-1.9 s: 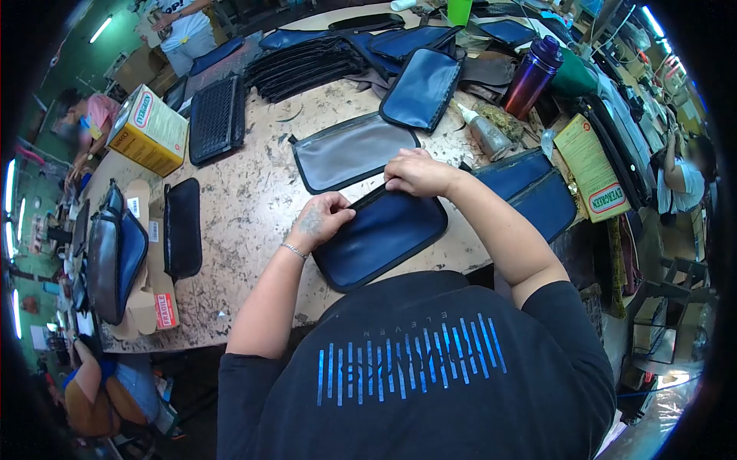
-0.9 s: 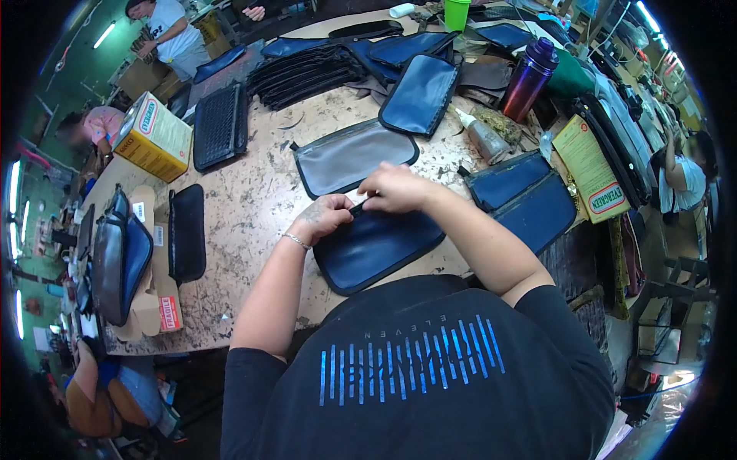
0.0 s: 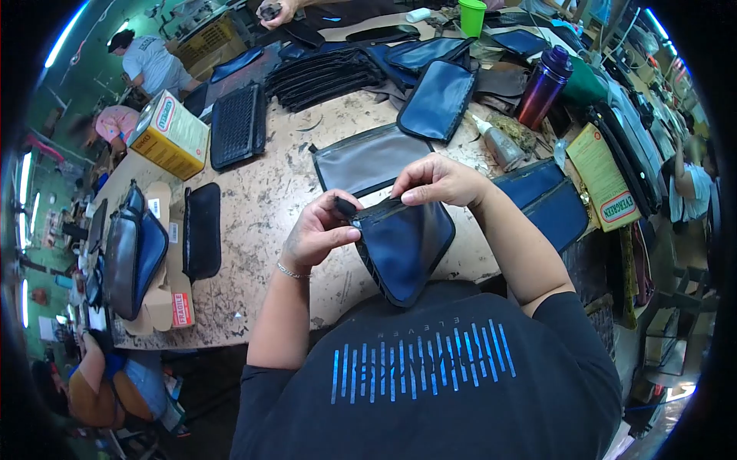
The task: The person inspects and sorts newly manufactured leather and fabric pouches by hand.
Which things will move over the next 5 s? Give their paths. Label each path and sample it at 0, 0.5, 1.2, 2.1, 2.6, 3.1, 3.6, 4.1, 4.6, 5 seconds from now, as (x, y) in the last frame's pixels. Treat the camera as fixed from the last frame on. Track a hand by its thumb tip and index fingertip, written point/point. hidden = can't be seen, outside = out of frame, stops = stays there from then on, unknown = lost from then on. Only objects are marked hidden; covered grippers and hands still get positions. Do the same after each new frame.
navy and black leather zip pouch: (402, 245) (398, 250) (389, 265) (392, 267) (386, 262) (391, 248) (387, 252) (394, 254) (397, 245) (388, 233)
left hand: (358, 233)/(359, 208) (357, 247)/(357, 230) (370, 244)/(367, 246) (380, 242)/(373, 245) (375, 244)/(373, 235) (377, 225)/(376, 217) (368, 237)/(360, 229) (342, 236)/(377, 237) (382, 231)/(384, 233) (387, 263)/(387, 253)
right hand: (406, 204)/(394, 200) (411, 224)/(402, 220) (397, 237)/(400, 232) (390, 236)/(393, 231) (395, 235)/(391, 225) (405, 226)/(394, 203) (412, 226)/(401, 217) (410, 231)/(409, 229) (409, 227)/(406, 225) (417, 257)/(405, 246)

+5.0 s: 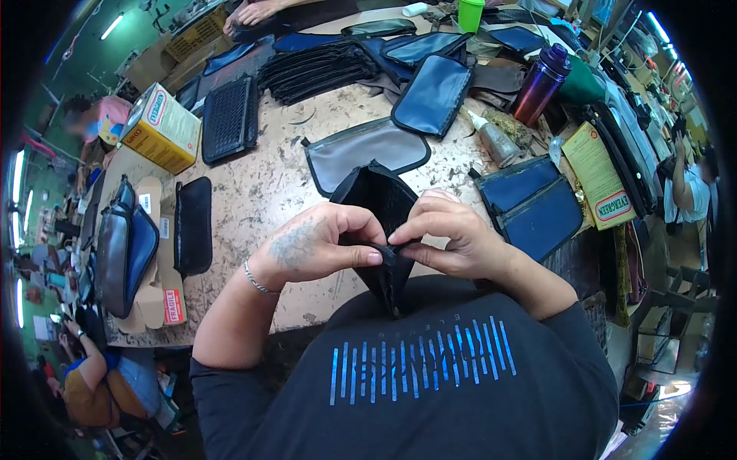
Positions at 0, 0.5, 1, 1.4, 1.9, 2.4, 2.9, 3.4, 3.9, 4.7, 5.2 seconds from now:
navy and black leather zip pouch: (382, 230) (384, 224) (397, 253) (391, 256) (392, 254) (391, 253) (397, 231) (412, 218) (380, 238) (385, 247) (391, 243)
left hand: (381, 261)/(381, 250) (381, 270)/(385, 258) (354, 242)/(361, 236) (380, 258)/(367, 235) (358, 218)/(360, 232) (369, 243)/(367, 238) (389, 219)/(383, 202) (374, 208)/(366, 194) (353, 220)/(343, 216) (404, 217)/(396, 209) (408, 203)/(403, 213)
right hand: (411, 254)/(399, 243) (412, 262)/(405, 247) (387, 225)/(386, 221) (372, 218)/(382, 223) (385, 205)/(374, 214) (387, 234)/(387, 230) (415, 187)/(410, 184) (457, 171)/(451, 162) (420, 206)/(415, 191) (416, 209)/(409, 202) (418, 200)/(412, 198)

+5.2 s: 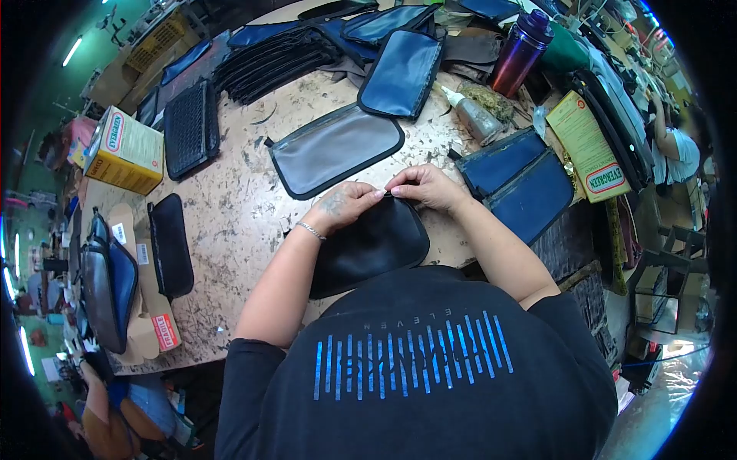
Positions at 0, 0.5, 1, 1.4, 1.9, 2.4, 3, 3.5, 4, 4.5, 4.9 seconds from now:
left hand: (384, 197)/(380, 207) (384, 195)/(380, 198) (383, 194)/(375, 194) (387, 198)/(378, 196) (365, 212)/(366, 208) (369, 213)/(369, 206) (363, 217)/(363, 212) (374, 215)/(370, 213) stops
right hand: (394, 192)/(388, 190) (395, 190)/(390, 185) (395, 189)/(391, 176) (400, 192)/(393, 176) (398, 181)/(390, 176) (382, 194)/(382, 196) (385, 202)/(386, 200) (388, 203)/(386, 199) (384, 206)/(385, 200) (388, 211)/(388, 202) (401, 195)/(396, 190)

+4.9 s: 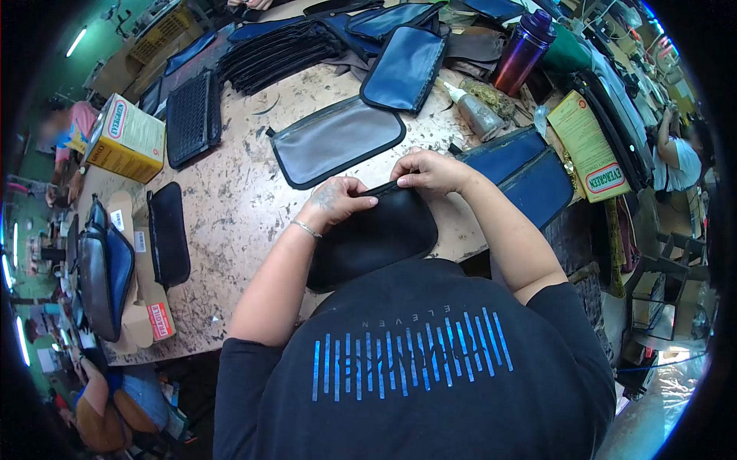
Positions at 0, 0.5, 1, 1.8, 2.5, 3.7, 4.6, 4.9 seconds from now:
left hand: (376, 204)/(369, 202) (348, 207)/(351, 208) (350, 210)/(351, 206) (355, 209)/(353, 207) (357, 204)/(352, 208) (337, 211)/(338, 209) (340, 216)/(344, 211) (337, 217)/(341, 213)
right hand: (401, 186)/(396, 181) (378, 195)/(375, 189) (363, 201)/(362, 196) (364, 203)/(364, 196) (390, 185)/(395, 180) (353, 198)/(354, 194) (352, 206)/(354, 199) (353, 206)/(355, 200)

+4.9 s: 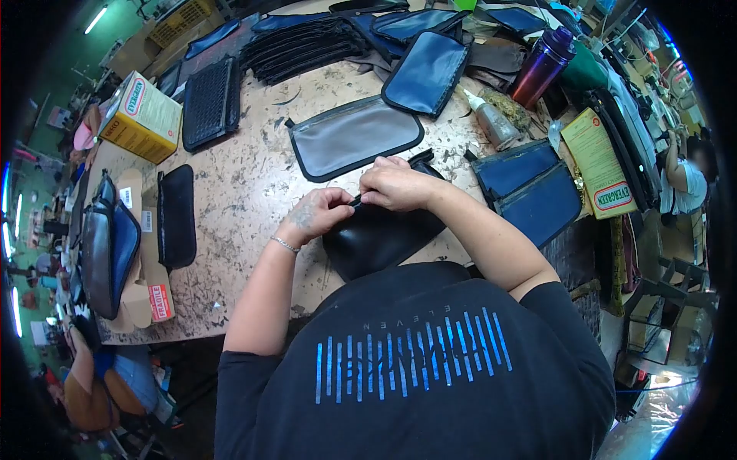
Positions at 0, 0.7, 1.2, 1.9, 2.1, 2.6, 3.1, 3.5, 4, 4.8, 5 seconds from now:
left hand: (351, 212)/(355, 209) (344, 208)/(348, 210) (343, 206)/(349, 209) (347, 227)/(349, 218) (352, 221)/(351, 220) (341, 216)/(338, 220) (325, 223)/(326, 221) (376, 200)/(366, 202) (364, 193)/(358, 206) (363, 210)/(347, 214) (339, 210)/(320, 214)
right hand: (367, 202)/(370, 196) (365, 197)/(370, 195) (362, 207)/(368, 201) (368, 208)/(375, 206) (366, 210)/(371, 204) (375, 196)/(377, 192) (406, 184)/(409, 180) (406, 185)/(410, 182) (405, 180)/(410, 180) (375, 202)/(378, 193) (407, 178)/(404, 175)

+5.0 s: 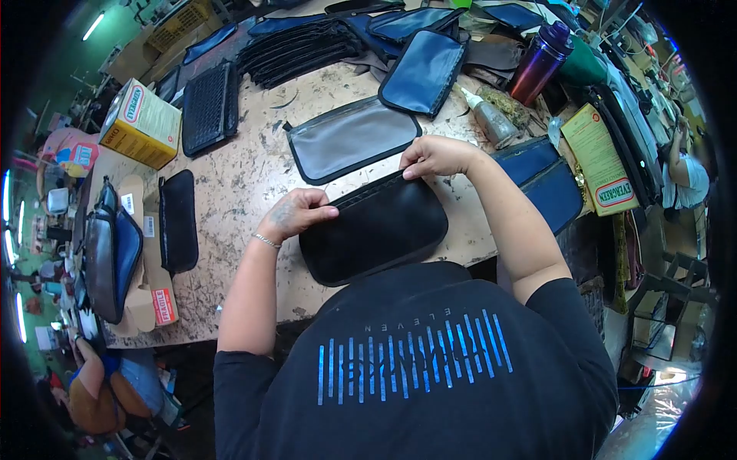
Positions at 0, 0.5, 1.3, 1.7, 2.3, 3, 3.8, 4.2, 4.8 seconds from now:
navy and black leather zip pouch: (375, 228) (366, 220) (362, 192) (367, 210) (372, 228) (379, 231) (355, 170) (343, 172) (346, 194)
left hand: (337, 212)/(319, 217) (315, 237)/(309, 228) (292, 217)/(290, 204) (297, 213)/(301, 205) (310, 201)/(310, 190) (341, 222)/(335, 212) (309, 208)/(302, 183) (299, 203)/(276, 180) (310, 207)/(293, 184)
right hand: (405, 180)/(402, 177) (408, 185)/(416, 175) (441, 156)/(440, 149) (438, 166)/(434, 166) (378, 195)/(377, 180) (366, 216)/(362, 200) (415, 169)/(411, 152) (411, 154)/(398, 118) (411, 174)/(401, 156)

